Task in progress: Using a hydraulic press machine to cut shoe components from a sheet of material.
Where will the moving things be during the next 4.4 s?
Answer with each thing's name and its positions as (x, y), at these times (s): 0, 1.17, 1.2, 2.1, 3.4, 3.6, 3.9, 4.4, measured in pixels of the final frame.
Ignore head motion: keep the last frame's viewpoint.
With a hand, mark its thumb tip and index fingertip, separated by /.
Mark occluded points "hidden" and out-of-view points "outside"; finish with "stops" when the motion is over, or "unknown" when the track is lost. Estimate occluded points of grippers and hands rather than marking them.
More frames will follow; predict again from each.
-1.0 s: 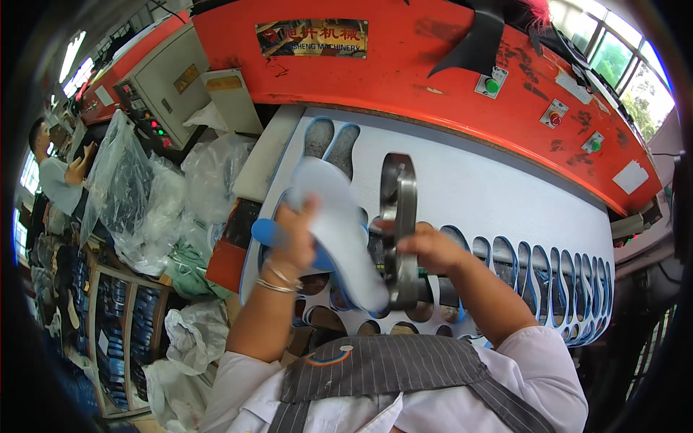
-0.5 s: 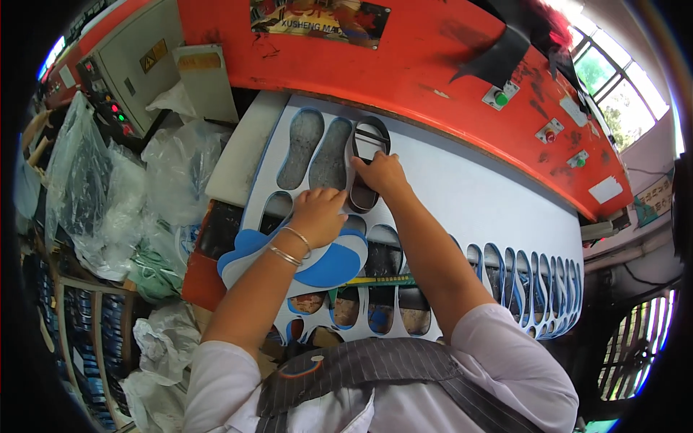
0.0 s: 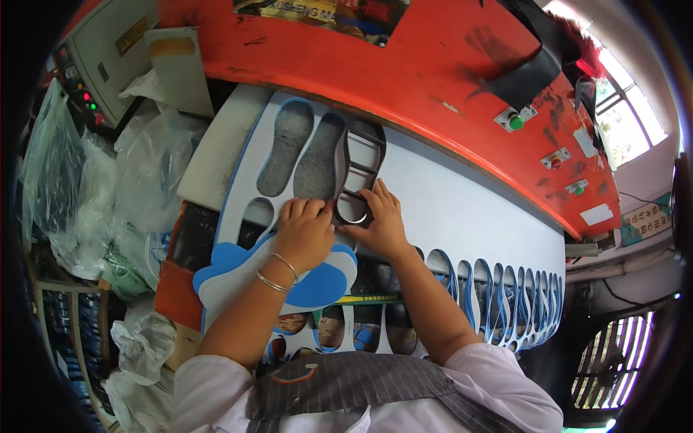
metal sole-shaped cutting die: (360, 173) hidden hidden (362, 154) (430, 199) (430, 230) (430, 219) hidden
white and blue insole: hidden hidden hidden hidden (348, 197) (390, 192) (380, 125) (355, 228)
left hand: (330, 228)/(331, 206) (426, 188)/(413, 191) (407, 204)/(392, 207) (371, 283)/(362, 279) (366, 172)/(346, 150) (392, 207)/(380, 175) (375, 125)/(378, 132) (397, 275)/(342, 207)
right hand: (345, 229)/(363, 191) (591, 198)/(594, 196) (592, 204)/(599, 201) (360, 191)/(360, 179) (451, 250)/(456, 249) (438, 286)/(443, 280) (424, 225)/(449, 205) (382, 261)/(362, 243)

